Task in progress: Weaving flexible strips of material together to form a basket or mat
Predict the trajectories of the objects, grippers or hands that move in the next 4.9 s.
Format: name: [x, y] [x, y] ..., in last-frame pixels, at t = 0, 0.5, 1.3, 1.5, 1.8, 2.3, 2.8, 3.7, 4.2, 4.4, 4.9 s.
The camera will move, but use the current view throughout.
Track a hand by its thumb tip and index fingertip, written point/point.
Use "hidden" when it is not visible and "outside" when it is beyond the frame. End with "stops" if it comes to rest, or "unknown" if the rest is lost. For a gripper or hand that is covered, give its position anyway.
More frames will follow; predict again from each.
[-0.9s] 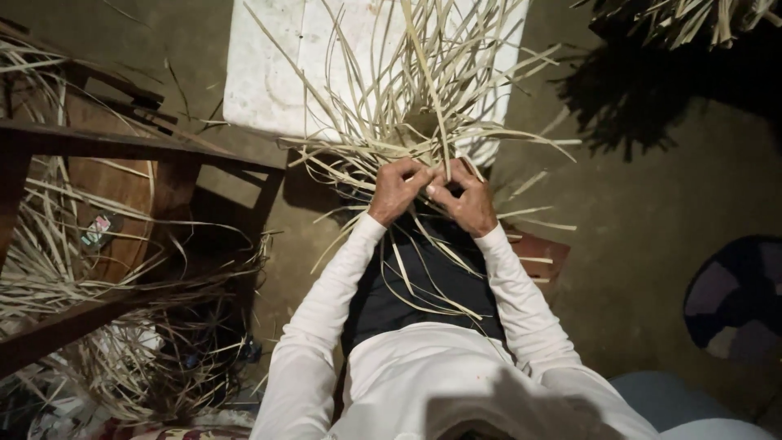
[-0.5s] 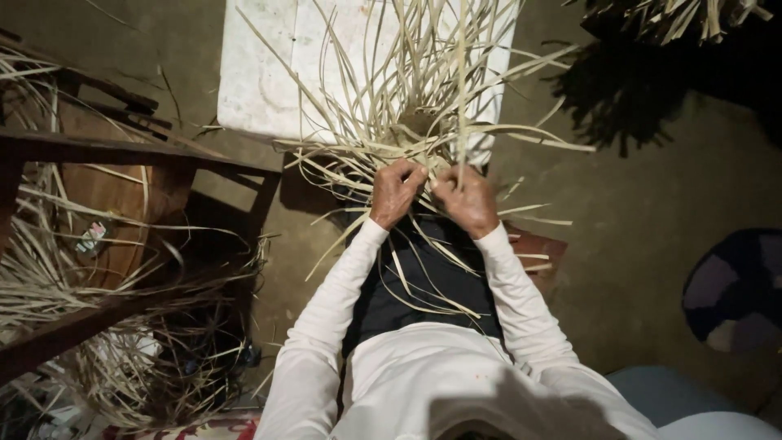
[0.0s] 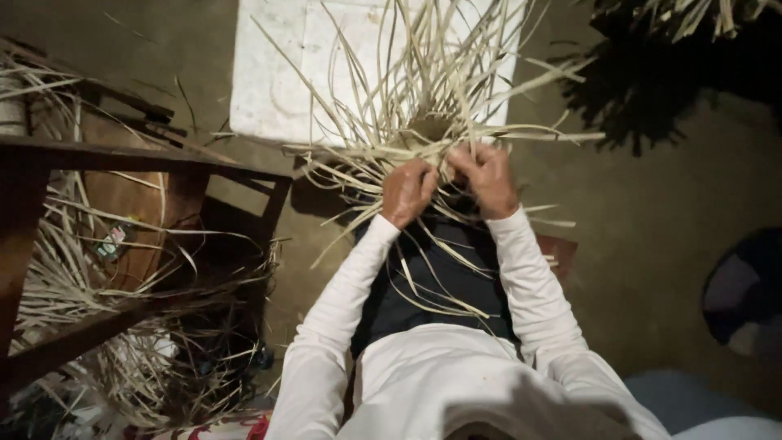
left hand: [435, 175]/[433, 175] [433, 170]/[430, 171] [437, 170]/[429, 178] [437, 172]/[432, 179] [441, 170]/[434, 177] [441, 169]/[435, 173] [441, 167]/[431, 179] [434, 162]/[432, 155] [440, 168]/[441, 156] [441, 175]/[442, 162] [444, 174]/[444, 164]
right hand: [444, 152]/[451, 164] [437, 172]/[444, 163] [448, 183]/[449, 197] [453, 172]/[452, 183] [453, 158]/[461, 167] [446, 164]/[455, 158] [445, 166]/[455, 159] [452, 181]/[448, 168] [442, 169]/[444, 155] [446, 172]/[450, 164] [449, 172]/[453, 162]

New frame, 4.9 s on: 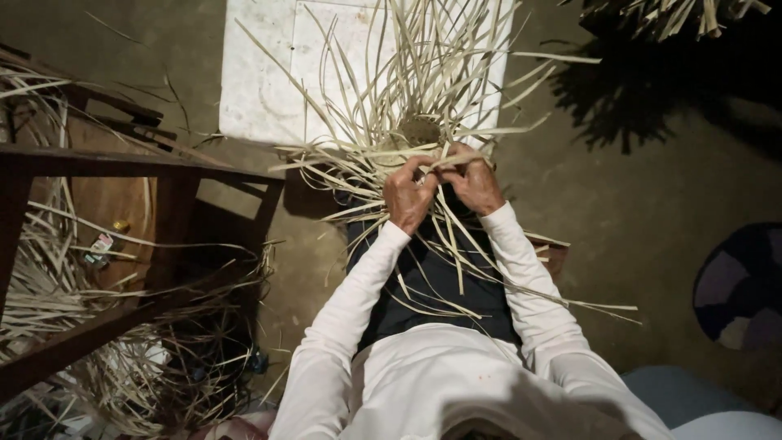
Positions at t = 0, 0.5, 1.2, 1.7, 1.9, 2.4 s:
partly woven palm-strip basket: [420, 144] [434, 147] [433, 157] [427, 154] [428, 155] [420, 153]
left hand: [434, 173]/[434, 163] [444, 164]/[433, 167] [433, 183]/[422, 185] [423, 178]/[414, 185] [420, 179]/[411, 181] [410, 179]/[413, 177]
right hand: [440, 172]/[443, 161] [511, 187]/[497, 170] [357, 242]/[360, 240] [396, 233]/[387, 227] [417, 219]/[415, 214] [434, 167]/[434, 160]

